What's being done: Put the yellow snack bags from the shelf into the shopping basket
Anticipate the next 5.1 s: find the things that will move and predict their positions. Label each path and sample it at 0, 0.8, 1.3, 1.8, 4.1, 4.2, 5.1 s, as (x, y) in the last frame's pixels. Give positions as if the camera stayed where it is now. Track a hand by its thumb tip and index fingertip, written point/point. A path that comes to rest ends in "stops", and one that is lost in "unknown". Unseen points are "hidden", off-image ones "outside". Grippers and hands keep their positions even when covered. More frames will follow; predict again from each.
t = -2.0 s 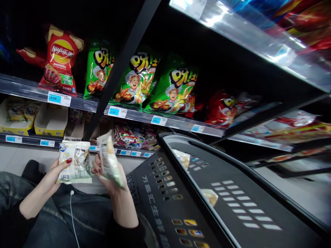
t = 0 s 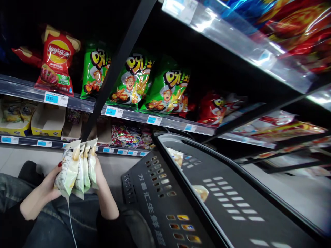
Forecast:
pale yellow snack bag: (68, 169) (74, 164) (73, 165) (75, 164) (136, 176) (136, 175) (77, 166)
pale yellow snack bag: (80, 172) hidden hidden hidden (65, 159) (65, 159) hidden
left hand: (66, 165)/(71, 163) (74, 163)/(72, 153) (74, 169)/(72, 155) (58, 154)/(64, 149) (65, 156)/(64, 149) (65, 156)/(64, 150) (71, 162)/(68, 157)
right hand: (85, 152)/(83, 153) (77, 162)/(77, 150) (78, 158)/(77, 153) (86, 155)/(79, 159) (117, 155)/(114, 161) (118, 154)/(114, 161) (67, 173)/(62, 161)

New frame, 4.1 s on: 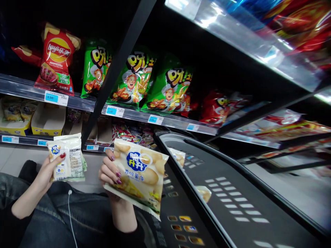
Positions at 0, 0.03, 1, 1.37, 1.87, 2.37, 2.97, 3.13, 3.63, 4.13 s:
pale yellow snack bag: (138, 176) (138, 175) (77, 166) (72, 168) hidden (216, 209) (219, 213) stops
pale yellow snack bag: (66, 158) (66, 158) hidden hidden hidden (65, 164) (70, 165) (69, 166) (68, 150) (114, 177)
left hand: (66, 155)/(64, 149) (65, 156)/(64, 149) (71, 161)/(69, 156) (71, 164)/(67, 154) unknown
right hand: (118, 155)/(115, 161) (119, 154)/(115, 161) (67, 173)/(62, 160) (73, 167)/(84, 154) unknown

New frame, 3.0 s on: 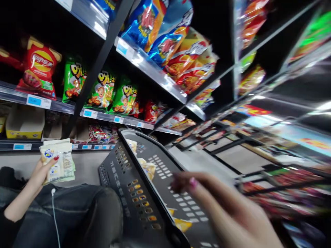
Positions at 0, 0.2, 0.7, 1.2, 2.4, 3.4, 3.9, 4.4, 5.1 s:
pale yellow snack bag: (56, 161) (56, 161) (54, 148) (94, 161) (68, 167) (74, 157) (84, 167) (88, 161) (72, 157)
left hand: (58, 159)/(56, 153) (60, 158)/(56, 153) (37, 144)/(38, 144) (42, 146)/(40, 142) (44, 147)/(41, 142) (46, 148)/(44, 144) stops
right hand: (171, 170)/(164, 170) (82, 172)/(85, 166) (57, 148)/(58, 146) (87, 149)/(79, 156) (77, 151)/(72, 154) (84, 154)/(88, 161) (89, 148)/(89, 155) (88, 148)/(86, 150) unknown

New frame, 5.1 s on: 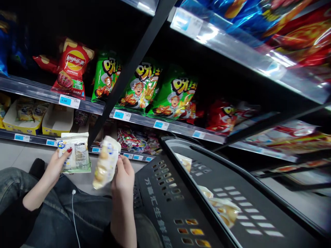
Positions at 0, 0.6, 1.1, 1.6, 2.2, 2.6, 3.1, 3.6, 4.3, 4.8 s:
pale yellow snack bag: (98, 165) (84, 158) (85, 179) (145, 193) (230, 213) (212, 206) (237, 223) stops
pale yellow snack bag: (73, 154) (67, 148) (85, 148) (78, 160) (79, 160) (79, 162) (82, 161) (81, 158) (80, 162) (95, 157)
pale yellow snack bag: hidden hidden hidden hidden hidden hidden hidden hidden (59, 157) (59, 165)
left hand: (72, 148)/(71, 145) (76, 155)/(75, 151) (85, 162)/(81, 157) (81, 155)/(79, 148) (81, 155)/(78, 148) (80, 156)/(78, 150) (82, 157)/(79, 151) (78, 150)/(75, 145) (64, 162)/(64, 155) (59, 166)/(59, 162)

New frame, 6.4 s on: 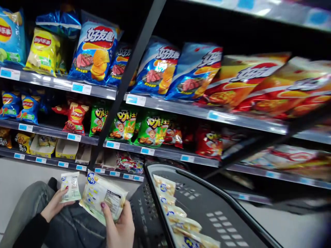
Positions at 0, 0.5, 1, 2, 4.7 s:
pale yellow snack bag: (102, 198) (119, 200) (179, 240) (112, 194) (204, 246)
pale yellow snack bag: (70, 187) (70, 187) (70, 186) (81, 188) (109, 245)
left hand: (69, 189)/(70, 185) (70, 189)/(69, 185) (70, 190)/(69, 184) (79, 201)/(80, 190) outside/(98, 209)
right hand: (105, 200)/(109, 197) (122, 204)/(126, 201) (151, 222)/(154, 231) (114, 205)/(113, 199) (124, 225)/(120, 208)

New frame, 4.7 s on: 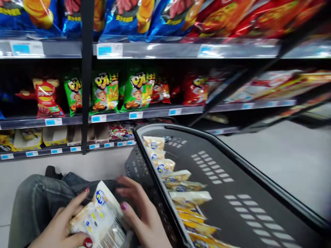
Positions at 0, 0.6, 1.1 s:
pale yellow snack bag: (101, 220) (69, 191) (61, 191)
left hand: (85, 231)/(87, 191) (59, 195)/(59, 190) (63, 206)/(73, 207)
right hand: (110, 201)/(108, 183) (73, 165)/(72, 163) (63, 167)/(65, 170)

